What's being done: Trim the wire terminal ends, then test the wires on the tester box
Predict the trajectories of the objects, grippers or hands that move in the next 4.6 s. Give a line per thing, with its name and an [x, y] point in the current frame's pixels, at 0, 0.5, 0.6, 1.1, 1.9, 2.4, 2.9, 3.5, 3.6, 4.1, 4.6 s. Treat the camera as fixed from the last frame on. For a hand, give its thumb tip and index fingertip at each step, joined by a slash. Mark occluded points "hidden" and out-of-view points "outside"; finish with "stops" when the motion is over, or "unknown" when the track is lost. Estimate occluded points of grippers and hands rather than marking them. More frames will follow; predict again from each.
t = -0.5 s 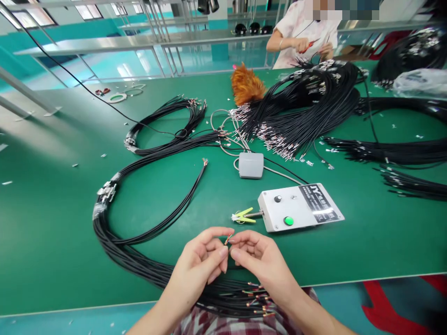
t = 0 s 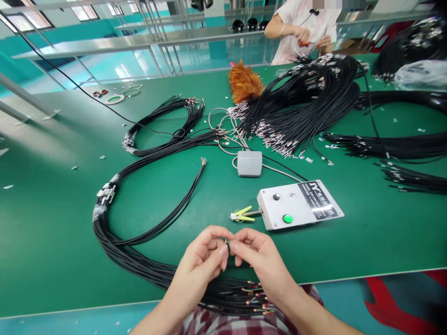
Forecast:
black cable with stripped wire ends: [227, 243] [231, 246] [226, 247] [232, 260] [226, 255] [235, 255] [229, 246] [225, 223] [224, 221] [229, 219] [229, 218]
left hand: [230, 242]/[231, 238] [232, 243]/[230, 246] [227, 239]/[224, 245] [237, 254]/[229, 264] [230, 244]/[226, 250] [238, 254]/[236, 256] [230, 242]/[229, 248] [224, 219]/[223, 225] [225, 216]/[224, 222] [229, 215]/[229, 221] [229, 214]/[228, 219]
right hand: [227, 243]/[231, 249] [228, 246]/[233, 255] [229, 247]/[233, 255] [234, 265]/[233, 271] [229, 258]/[230, 257] [229, 256]/[233, 260] [239, 251]/[237, 242] [248, 219]/[247, 213] [250, 215]/[249, 215] [252, 212]/[251, 217] [247, 217]/[248, 214]

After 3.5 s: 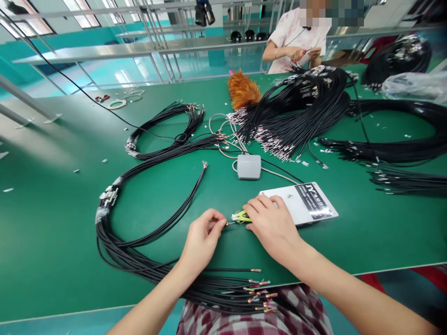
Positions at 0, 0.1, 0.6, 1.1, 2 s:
black cable with stripped wire ends: [226, 223] [226, 221] [230, 220] [230, 219] [216, 219]
left hand: [225, 220]/[225, 226] [226, 217]/[225, 223] [231, 216]/[230, 222] [231, 215]/[229, 220] [218, 223]/[214, 214]
right hand: [249, 220]/[247, 214] [250, 216]/[249, 216] [252, 213]/[251, 218] [248, 217]/[248, 214] [294, 248]/[289, 252]

